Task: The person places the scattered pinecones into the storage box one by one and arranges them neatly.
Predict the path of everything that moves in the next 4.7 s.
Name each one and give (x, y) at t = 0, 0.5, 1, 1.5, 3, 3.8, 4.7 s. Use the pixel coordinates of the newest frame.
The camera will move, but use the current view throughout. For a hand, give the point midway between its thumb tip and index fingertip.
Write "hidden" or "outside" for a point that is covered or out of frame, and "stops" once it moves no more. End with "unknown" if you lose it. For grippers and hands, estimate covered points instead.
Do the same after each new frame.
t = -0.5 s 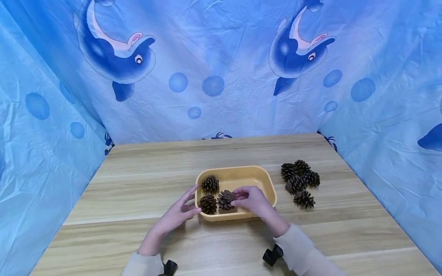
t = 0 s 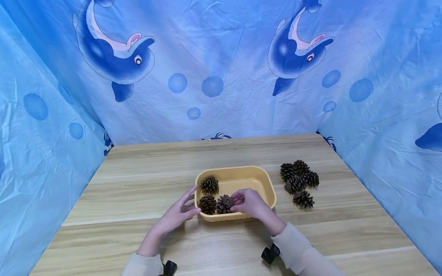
right hand: (227, 207) (226, 208) (226, 209) (228, 207) (243, 199) (264, 187) (296, 182)

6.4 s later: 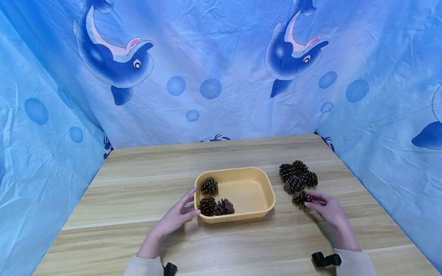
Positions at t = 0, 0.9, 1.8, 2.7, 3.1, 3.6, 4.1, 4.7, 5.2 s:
spiky brown pinecone: (301, 199) (301, 199) (303, 198) (294, 190) (288, 189) (277, 189) (268, 190) (257, 194) (248, 197)
right hand: (306, 200) (306, 199) (309, 199) (300, 188) (292, 187) (281, 187) (272, 189) (260, 192) (249, 195)

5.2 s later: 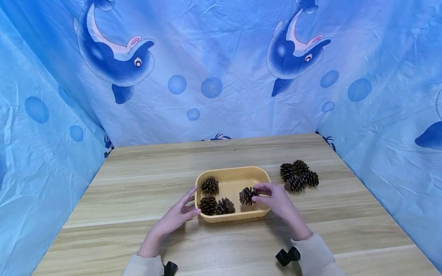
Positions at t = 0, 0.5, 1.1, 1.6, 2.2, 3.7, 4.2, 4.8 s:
spiky brown pinecone: (249, 196) (243, 205) stops
right hand: (250, 194) (246, 200) (246, 203) (246, 203) (257, 195) (301, 181) (302, 183) (303, 185)

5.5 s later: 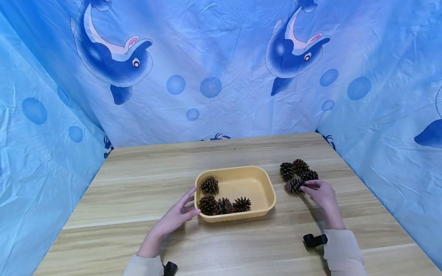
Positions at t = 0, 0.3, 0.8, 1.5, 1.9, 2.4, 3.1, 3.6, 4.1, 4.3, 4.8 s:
elongated dark pinecone: (295, 187) (295, 187) (295, 187) (295, 187) (294, 187) (294, 186) (297, 184) (296, 179) (289, 178) (284, 179) (273, 184)
right hand: (302, 187) (302, 187) (304, 188) (304, 189) (304, 190) (304, 189) (306, 187) (305, 182) (298, 179) (294, 180) (282, 185)

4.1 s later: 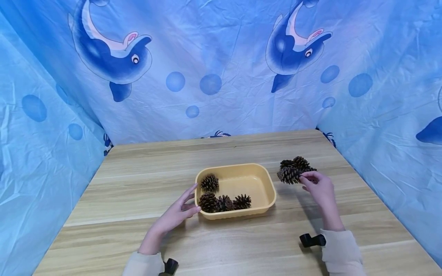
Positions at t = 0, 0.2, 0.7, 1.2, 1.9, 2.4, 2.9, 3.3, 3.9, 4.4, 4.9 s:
elongated dark pinecone: (289, 176) (285, 176) (274, 181) (267, 185) (265, 192) (263, 196) (261, 198) stops
right hand: (299, 177) (294, 178) (282, 182) (276, 185) (271, 188) (267, 190) (265, 194) stops

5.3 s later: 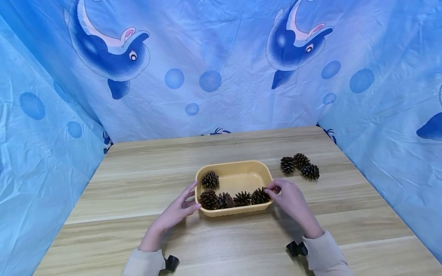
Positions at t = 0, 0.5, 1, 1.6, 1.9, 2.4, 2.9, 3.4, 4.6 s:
right hand: (264, 193) (266, 189) (275, 182) (280, 179) (282, 177) (286, 171) (288, 167) stops

